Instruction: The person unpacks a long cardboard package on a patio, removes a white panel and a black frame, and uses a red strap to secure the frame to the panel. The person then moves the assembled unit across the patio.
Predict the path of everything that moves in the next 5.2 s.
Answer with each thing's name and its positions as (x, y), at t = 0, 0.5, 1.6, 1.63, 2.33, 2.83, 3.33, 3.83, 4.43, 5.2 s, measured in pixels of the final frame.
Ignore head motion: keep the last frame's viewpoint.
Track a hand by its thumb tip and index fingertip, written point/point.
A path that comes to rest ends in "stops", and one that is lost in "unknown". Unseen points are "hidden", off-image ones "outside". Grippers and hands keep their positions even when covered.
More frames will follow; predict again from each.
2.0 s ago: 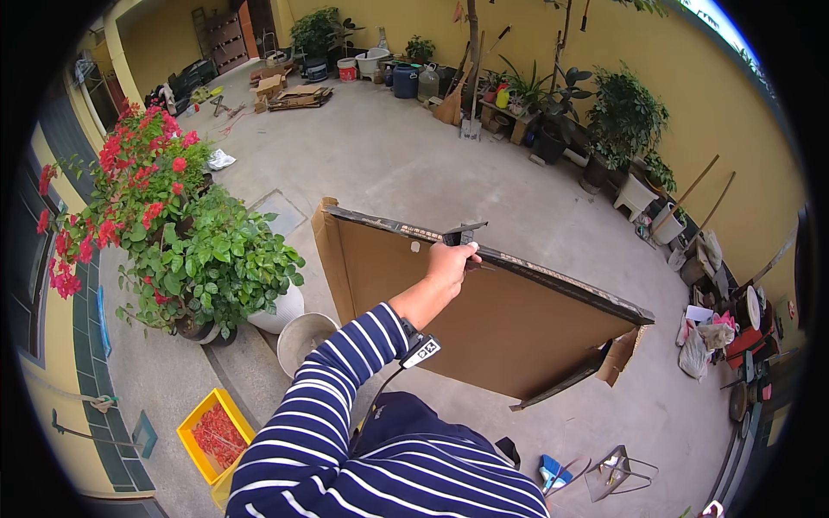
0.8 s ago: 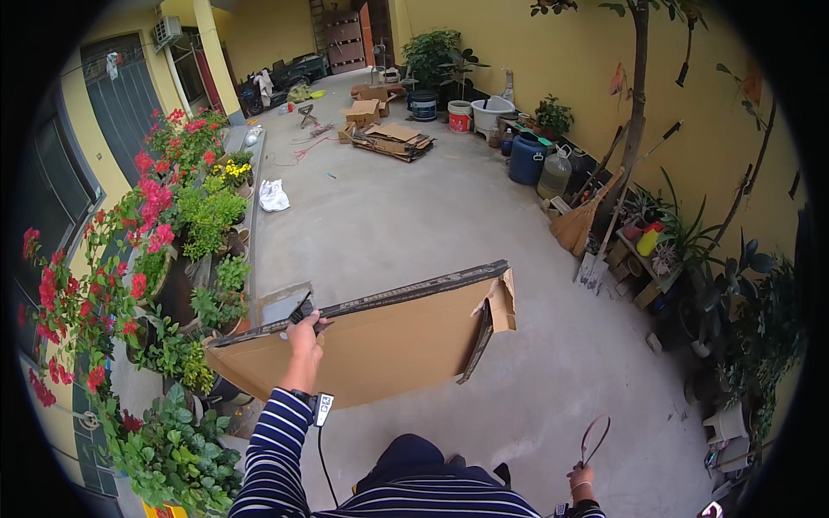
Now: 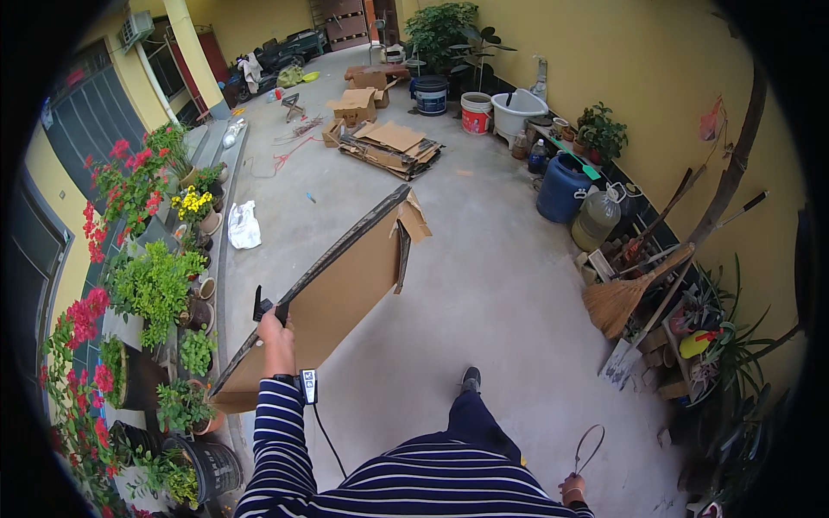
large flat cardboard tray with black edges: (334, 295) (338, 222) (343, 194) (344, 197) (354, 225) stops
bunch of black plastic corner protectors: (266, 308) (299, 227) (306, 172) (303, 175) (317, 194) (340, 148) (355, 126) (322, 137) (322, 142) (337, 108)
pinkish packing strap: (588, 451) (572, 257) (505, 137) (504, 136) (464, 78) (454, 61) (462, 80) (442, 120) (419, 137) hidden
left hand: (274, 302)/(276, 306) (309, 209)/(314, 207) (314, 159)/(317, 156) (310, 162)/(313, 159) (321, 179)/(322, 180) (345, 127)/(347, 131) (358, 105)/(361, 107) (327, 118)/(328, 121) (324, 123)/(325, 126) (334, 91)/(336, 97)
right hand: (572, 467)/(568, 473) (572, 272)/(570, 276) (505, 148)/(507, 153) (503, 145)/(505, 150) (455, 87)/(453, 94) (449, 65)/(444, 71) (456, 87)/(456, 92) (452, 114)/(452, 109) (425, 123)/(428, 122) (340, 92)/(337, 91)

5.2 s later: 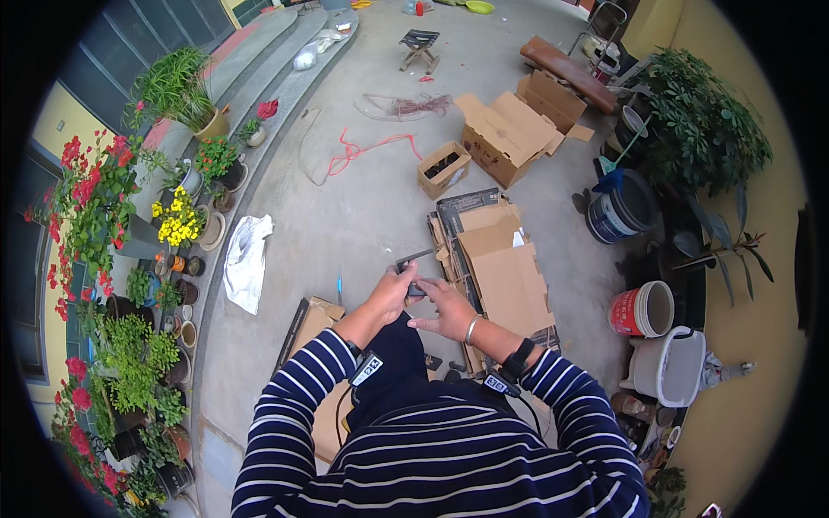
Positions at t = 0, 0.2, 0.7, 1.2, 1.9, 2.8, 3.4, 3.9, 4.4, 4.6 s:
bunch of black plastic corner protectors: (411, 276) (407, 239) (382, 187) (435, 169) stops
single black plastic corner protector: hidden hidden hidden (399, 228) (399, 228) (440, 214) hidden hidden hidden hidden
red twine bundle: (369, 148) (369, 148) (369, 148) (369, 148) (369, 148) (369, 148) (369, 148) (415, 152) (357, 124) (357, 101)
left hand: (414, 261)/(415, 267) (403, 213)/(405, 226) (372, 156)/(374, 168) (345, 137)/(350, 150) (294, 175)/(293, 185) (267, 207)/(266, 214) (267, 209)/(265, 215) (276, 210)/(274, 215) (354, 111)/(357, 112) (352, 86)/(353, 87)
right hand: (413, 321)/(418, 281) (391, 242)/(402, 228) (372, 175)/(377, 172) (430, 148)/(432, 150) (424, 169)/(427, 174) (420, 166)/(423, 161) (412, 162)/(415, 157) (414, 162)/(415, 159) (357, 110)/(362, 108) (356, 85)/(356, 87)

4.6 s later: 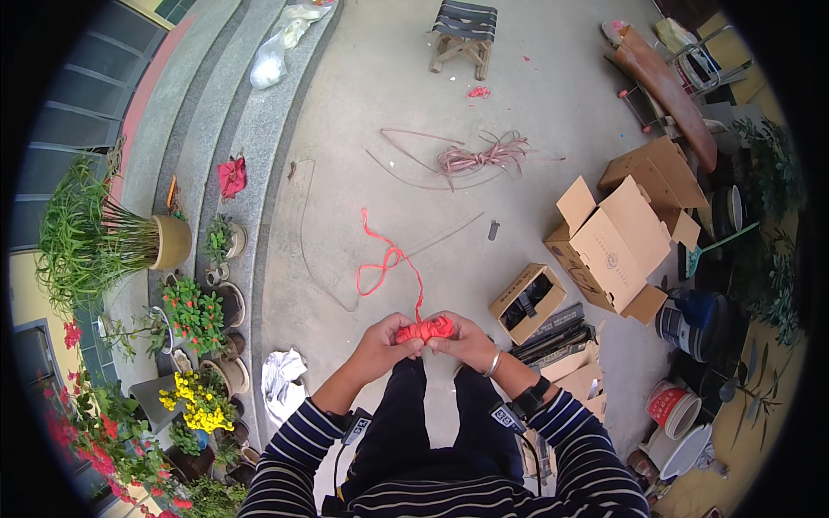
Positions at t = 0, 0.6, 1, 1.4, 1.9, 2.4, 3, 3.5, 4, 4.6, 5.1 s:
red twine bundle: (425, 332) (389, 381) (375, 435) (397, 436) (434, 477) (394, 466) (408, 484) (398, 477) (383, 477) (364, 457) (267, 384)
left hand: (419, 340)/(418, 332) (380, 380)/(385, 365) (361, 417)/(364, 398) (398, 405)/(392, 385) (420, 450)/(430, 435) (418, 434)/(422, 413) (384, 445)/(389, 425) (401, 416)/(399, 396) (406, 409)/(402, 394) (369, 406)/(372, 389) (281, 361)/(288, 344)
right hand: (428, 341)/(422, 327) (429, 383)/(437, 376) (409, 435)/(425, 426) (428, 437)/(438, 428) (451, 428)/(462, 419) (442, 443)/(456, 434) (433, 429)/(452, 420) (421, 461)/(438, 448) (427, 442)/(437, 431) (406, 437)/(420, 429) (321, 361)/(332, 373)

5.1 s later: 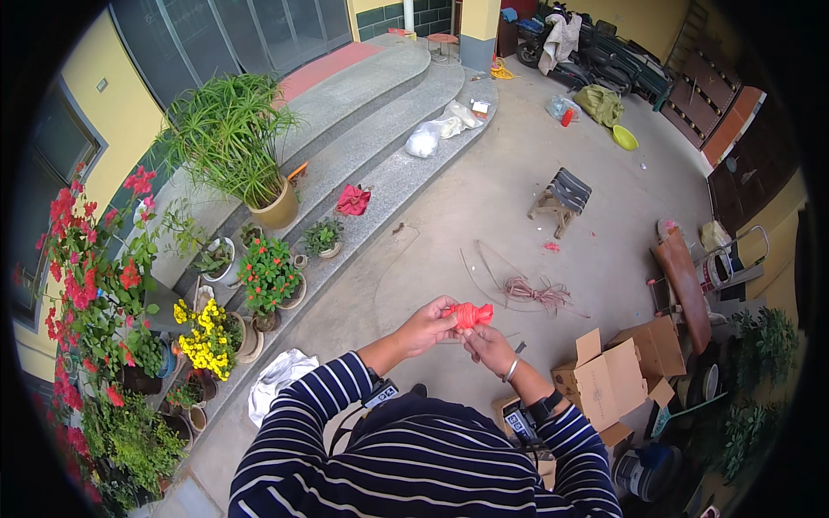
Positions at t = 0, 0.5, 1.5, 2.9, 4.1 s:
red twine bundle: (469, 315) (443, 278) (356, 171) (384, 172) (384, 172)
small red twine scrap: (551, 246) (551, 246) (551, 246) (551, 246) (527, 240)
left hand: (458, 316)/(462, 311) (442, 275)/(441, 265) (360, 174)/(355, 171) (518, 164)/(516, 165) (518, 240)/(518, 238)
right hand: (465, 333)/(464, 344) (501, 296)/(498, 303) (544, 281)/(543, 287) (559, 341)/(554, 345) (479, 324)/(473, 322)

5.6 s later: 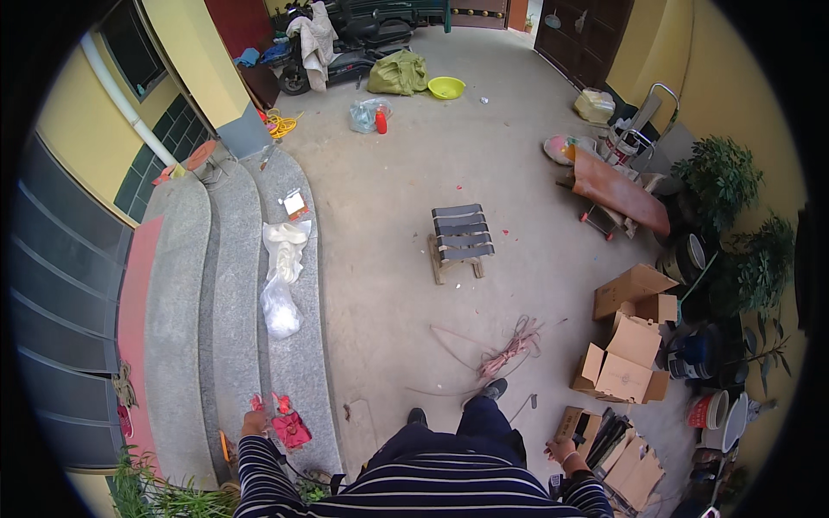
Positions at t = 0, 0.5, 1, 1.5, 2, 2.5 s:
left hand: (269, 414)/(270, 415) (260, 424)/(260, 424) (311, 338)/(312, 337) (411, 266)/(407, 263) (420, 276)/(418, 275) (503, 301)/(499, 298)
right hand: (549, 441)/(545, 445) (554, 424)/(552, 427) (568, 466)/(563, 469) (539, 486)/(534, 488) (502, 497)/(496, 498) outside

